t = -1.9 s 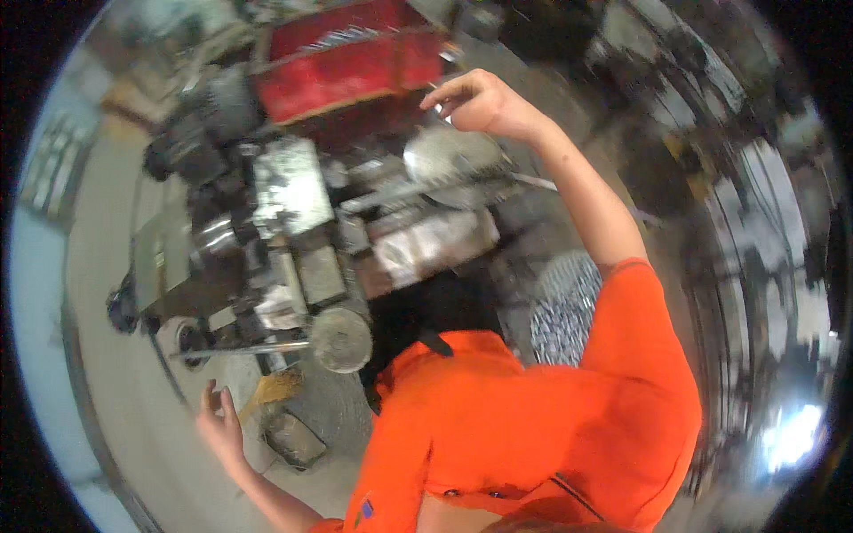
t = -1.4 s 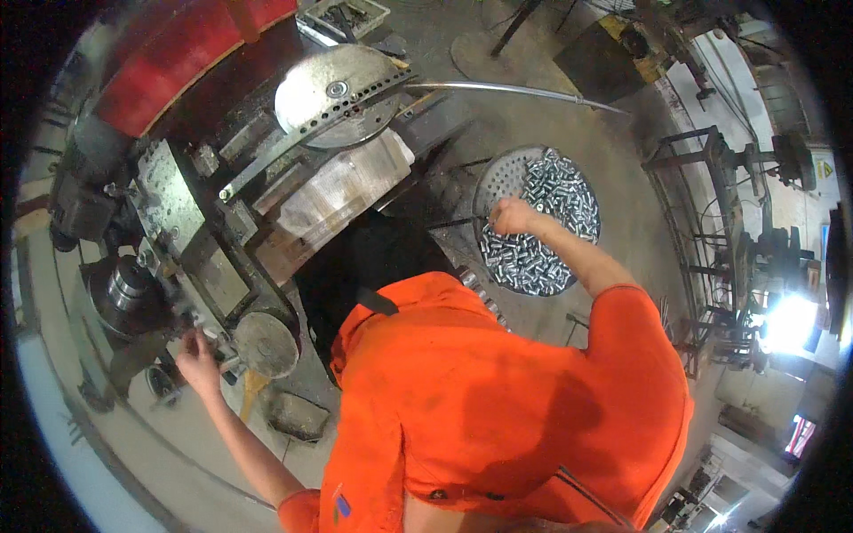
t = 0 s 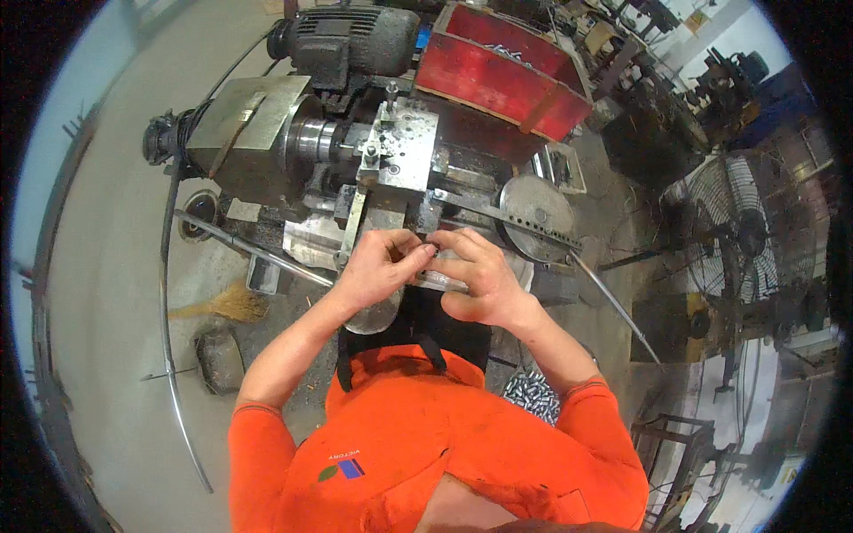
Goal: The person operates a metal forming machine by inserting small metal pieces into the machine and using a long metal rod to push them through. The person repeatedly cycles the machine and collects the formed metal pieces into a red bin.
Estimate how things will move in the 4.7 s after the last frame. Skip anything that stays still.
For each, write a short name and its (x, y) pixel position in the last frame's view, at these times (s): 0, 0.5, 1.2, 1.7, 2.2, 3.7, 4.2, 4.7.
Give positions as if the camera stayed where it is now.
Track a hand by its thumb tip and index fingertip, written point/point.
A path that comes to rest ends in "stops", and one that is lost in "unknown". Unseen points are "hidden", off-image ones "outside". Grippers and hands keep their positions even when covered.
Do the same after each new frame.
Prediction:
long curved metal clamping lever: (165, 326) (165, 326) (159, 303) (123, 265) (170, 276) stops
long metal lever on large disc: (617, 304) (617, 304) (617, 304) (617, 304) (617, 304) (532, 345) (603, 327) (544, 333)
small shiny metal sleeve: (433, 248) (360, 177) (341, 146) (347, 141) stops
left hand: (432, 249)/(424, 258) (312, 204)/(310, 191) (181, 335)/(169, 335) (127, 323)/(122, 318) (222, 275)/(216, 269) (224, 225)/(231, 233) stops
right hand: (451, 295)/(431, 267) (392, 212)/(375, 191) (358, 164)/(348, 155) (366, 167)/(357, 155) outside/(243, 515) (517, 388)/(513, 372) (603, 341)/(612, 328) (534, 390)/(526, 375)

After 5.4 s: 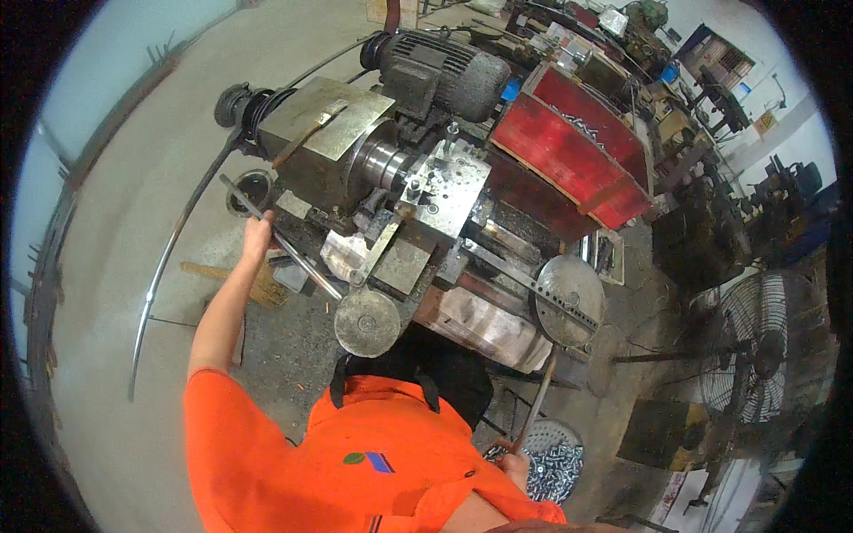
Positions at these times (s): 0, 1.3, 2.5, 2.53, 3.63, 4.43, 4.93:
long curved metal clamping lever: (163, 260) (163, 260) (173, 223) (175, 224) (199, 259) stops
long metal lever on large disc: (534, 410) (614, 403) stops
small shiny metal sleeve: (403, 169) (403, 169) hidden hidden (404, 267) (426, 276) (582, 134)
left hand: (271, 210)/(274, 221) (294, 272)/(281, 263) (159, 243)/(160, 260) (161, 243)/(161, 261) (399, 244)/(407, 278) (415, 260)/(424, 294) (346, 256)/(349, 248)
right hand: (505, 456)/(505, 443) (510, 378)/(515, 353) (393, 187)/(402, 180) (394, 187)/(402, 179) (410, 313)/(404, 284) (427, 322)/(424, 290) (571, 165)/(576, 139)

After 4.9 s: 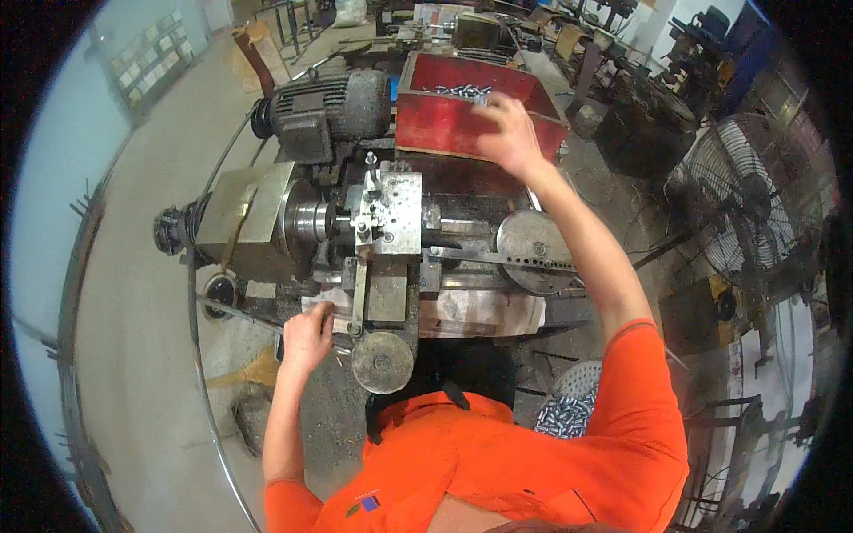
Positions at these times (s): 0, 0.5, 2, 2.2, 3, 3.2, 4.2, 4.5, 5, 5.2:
long curved metal clamping lever: (200, 380) (200, 380) (200, 380) (200, 380) (200, 380) (200, 380) (201, 375) (190, 368) (165, 362) (175, 383)
small shiny metal sleeve: hidden hidden hidden (561, 398) (439, 325) (423, 322) (333, 227) (334, 228) (337, 229) (331, 223)
left hand: (330, 316)/(329, 308) (337, 319)/(336, 308) (319, 317)/(318, 299) (321, 316)/(319, 302) (432, 316)/(436, 296) (420, 312)/(423, 288) (226, 425)/(217, 428) (199, 423)/(191, 423) (180, 371)/(171, 366) (273, 352)/(264, 348)
right hand: (483, 139)/(476, 113) (522, 308)/(518, 277) (557, 398)/(562, 397) (559, 402)/(562, 399) (460, 364)/(439, 339) (447, 355)/(425, 330) (351, 238)/(348, 228) (353, 232)/(353, 224) (363, 241)/(348, 225) (438, 256)/(422, 235)

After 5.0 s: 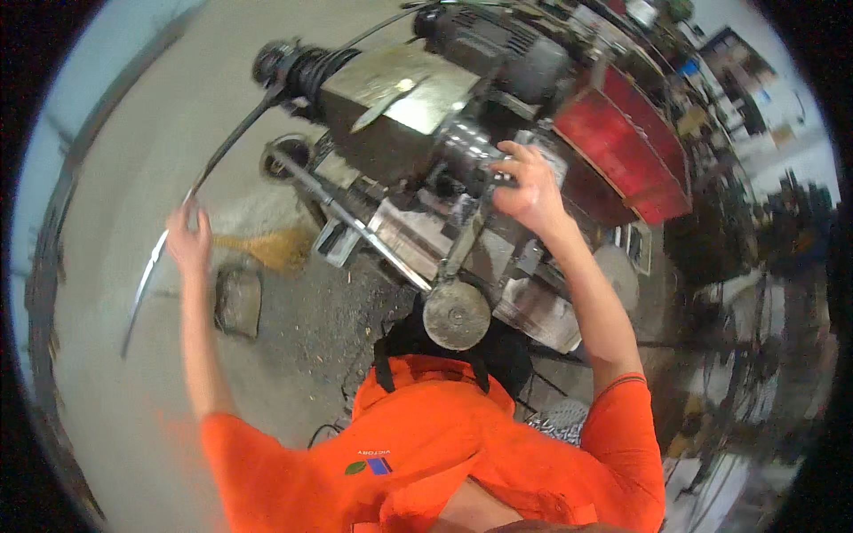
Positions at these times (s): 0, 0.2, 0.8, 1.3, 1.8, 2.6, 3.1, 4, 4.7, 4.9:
long curved metal clamping lever: (191, 197) (189, 226) (189, 226) (189, 226) (189, 226) (189, 226) (189, 226) (188, 199) (231, 208) (267, 181)
short metal lever on small disc: (349, 220) (349, 220) (349, 220) (353, 221) (344, 221) (367, 225) stops
long metal lever on large disc: (636, 388) (636, 388) (628, 390) (563, 405) (584, 403) (650, 385) stops
sliding steel tool block: (542, 160) (542, 160) (498, 176) (521, 177) (521, 179) (542, 182) stops
small shiny metal sleeve: (498, 168) (500, 159) (500, 159) (500, 159) (500, 159) (500, 159) (500, 159) hidden (604, 144) hidden
left hand: (201, 214)/(192, 204) (310, 239)/(299, 231) (297, 193)/(290, 191) (307, 174)/(308, 176) (294, 177)/(293, 183) (320, 231)/(301, 226) (312, 250)/(301, 239) (173, 229)/(164, 234) (224, 263)/(209, 264) (266, 227)/(251, 205)
right hand: (504, 192)/(497, 168) (563, 249)/(563, 222) (623, 405)/(633, 398) (543, 435)/(544, 423) (571, 431)/(577, 420) (569, 384)/(583, 370) (613, 315)/(620, 294) (472, 179)/(474, 168) (587, 159)/(594, 154) (642, 174)/(660, 137)

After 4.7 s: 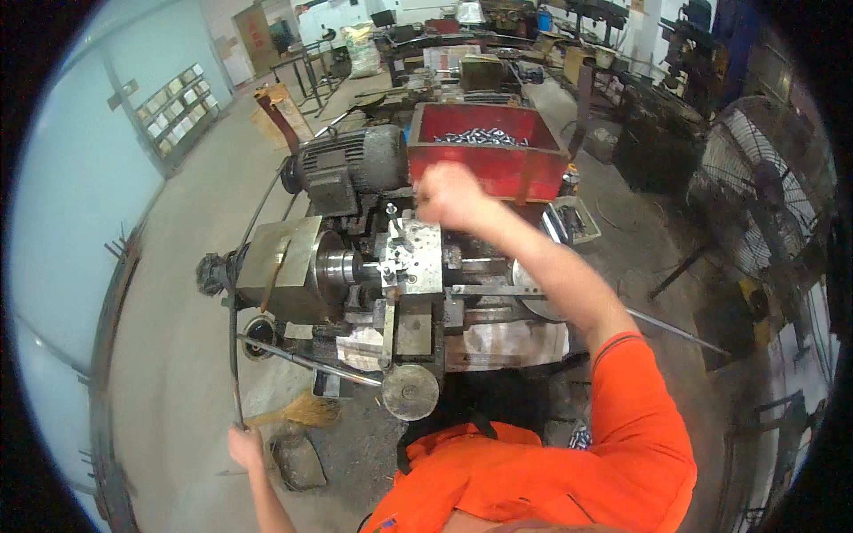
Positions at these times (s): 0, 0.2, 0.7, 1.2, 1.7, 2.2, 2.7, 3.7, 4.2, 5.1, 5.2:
long curved metal clamping lever: (235, 386) (241, 360) (258, 374) (258, 374) (258, 374) (258, 374) (230, 359) (196, 384) (228, 394) stops
long metal lever on large disc: (670, 328) (670, 328) (670, 328) (670, 328) (670, 328) (670, 328) (670, 328) (670, 328) (670, 328) (605, 401) (594, 404)
small shiny metal sleeve: hidden hidden hidden (586, 428) (571, 363) (458, 337) (391, 253) (400, 256) (367, 266) stops
left hand: (250, 426)/(240, 431) (262, 390)/(245, 379) (346, 343)/(342, 345) (339, 340)/(334, 339) (368, 337)/(367, 329) (432, 345)/(425, 355) (237, 374)/(235, 365) (200, 414)/(194, 407) (321, 384)/(314, 379) (280, 344)/(283, 346) (280, 343)/(284, 346)
right hand: (425, 212)/(432, 202) (465, 187)/(453, 147) (618, 404)/(621, 402) (590, 431)/(592, 429) (576, 391)/(571, 370) (453, 375)/(431, 358) (389, 279)/(383, 271) (389, 282)/(375, 271) (574, 318)/(569, 299) (602, 432)/(601, 423) (591, 435)/(587, 427)

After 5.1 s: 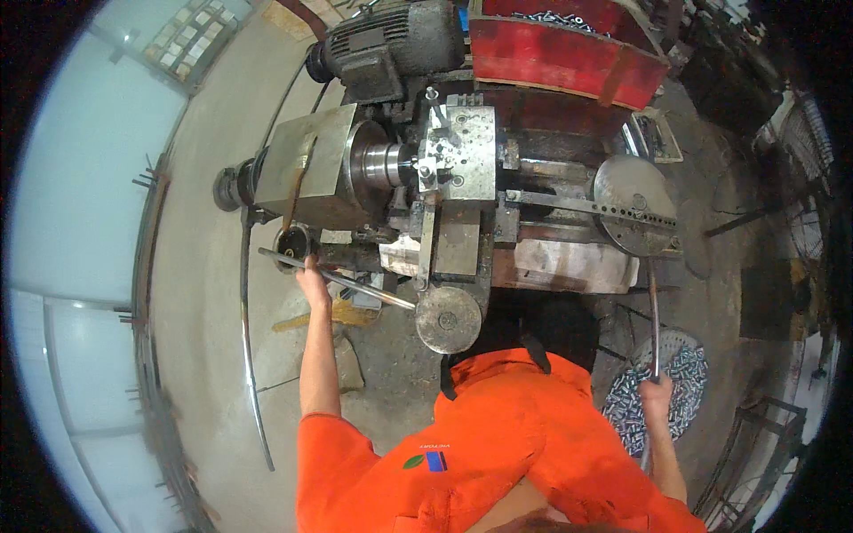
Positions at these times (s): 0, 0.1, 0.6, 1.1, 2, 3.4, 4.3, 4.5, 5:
long metal lever on large disc: (656, 350) (645, 353) (644, 347) (732, 288) stops
left hand: (311, 255)/(315, 256) (310, 254)/(316, 256) (308, 252)/(315, 256) (315, 252)/(328, 257) (371, 295)/(358, 296) (335, 289)/(327, 271) (370, 248)/(366, 247) (366, 248)/(362, 248) (366, 244)/(360, 244)
right hand: (645, 384)/(646, 373) (633, 386)/(632, 375) (630, 384)/(635, 367) (724, 291)/(746, 266) (641, 271)/(643, 239) (514, 122)/(488, 74) (641, 382)/(646, 375) (641, 386)/(645, 375) (640, 369)/(645, 368)

